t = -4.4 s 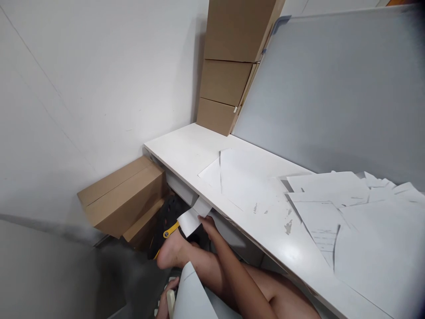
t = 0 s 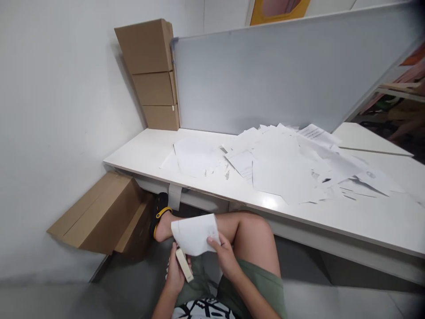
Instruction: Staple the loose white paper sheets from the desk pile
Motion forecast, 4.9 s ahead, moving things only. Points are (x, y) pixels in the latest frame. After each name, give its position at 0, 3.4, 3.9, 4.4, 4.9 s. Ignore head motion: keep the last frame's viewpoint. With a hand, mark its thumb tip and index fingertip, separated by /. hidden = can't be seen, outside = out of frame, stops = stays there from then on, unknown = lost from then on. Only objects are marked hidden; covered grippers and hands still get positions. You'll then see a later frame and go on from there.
cream stapler: hidden hidden (202, 250) (206, 268) (202, 259)
paper sheet with black printed border: hidden (198, 201) (183, 216) (185, 215) (187, 214)
right hand: (209, 238)/(205, 229) (225, 209)/(224, 203) (212, 220)/(210, 216) unknown

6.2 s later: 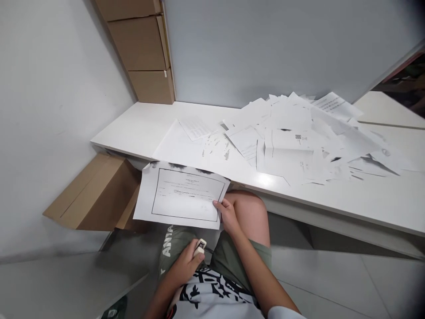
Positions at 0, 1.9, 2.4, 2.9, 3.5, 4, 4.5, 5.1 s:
cream stapler: (200, 248) hidden (180, 236) (181, 238) (180, 238) (177, 147) (204, 149) (233, 151)
paper sheet with black printed border: (183, 196) (176, 203) (178, 202) (178, 203) (181, 201) (230, 140) (244, 124) (256, 112)
right hand: (214, 202)/(212, 199) (206, 206)/(203, 203) (207, 204)/(203, 201) (208, 204)/(204, 201) (211, 203)/(207, 200) (262, 149)/(260, 150) (268, 140)/(268, 136) (276, 134)/(277, 131)

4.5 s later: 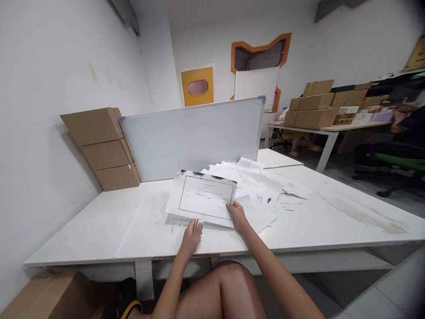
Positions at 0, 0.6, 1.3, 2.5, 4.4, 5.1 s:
cream stapler: (175, 231) (202, 224) (194, 223) (193, 222) (175, 226) (178, 224)
paper sheet with black printed border: (203, 198) (206, 188) (201, 193) (200, 195) (239, 197) (239, 197)
right hand: (226, 205)/(225, 201) (228, 199)/(228, 196) (226, 200)/(225, 197) (226, 200)/(224, 196) (180, 203)/(178, 201) (178, 207)/(177, 203)

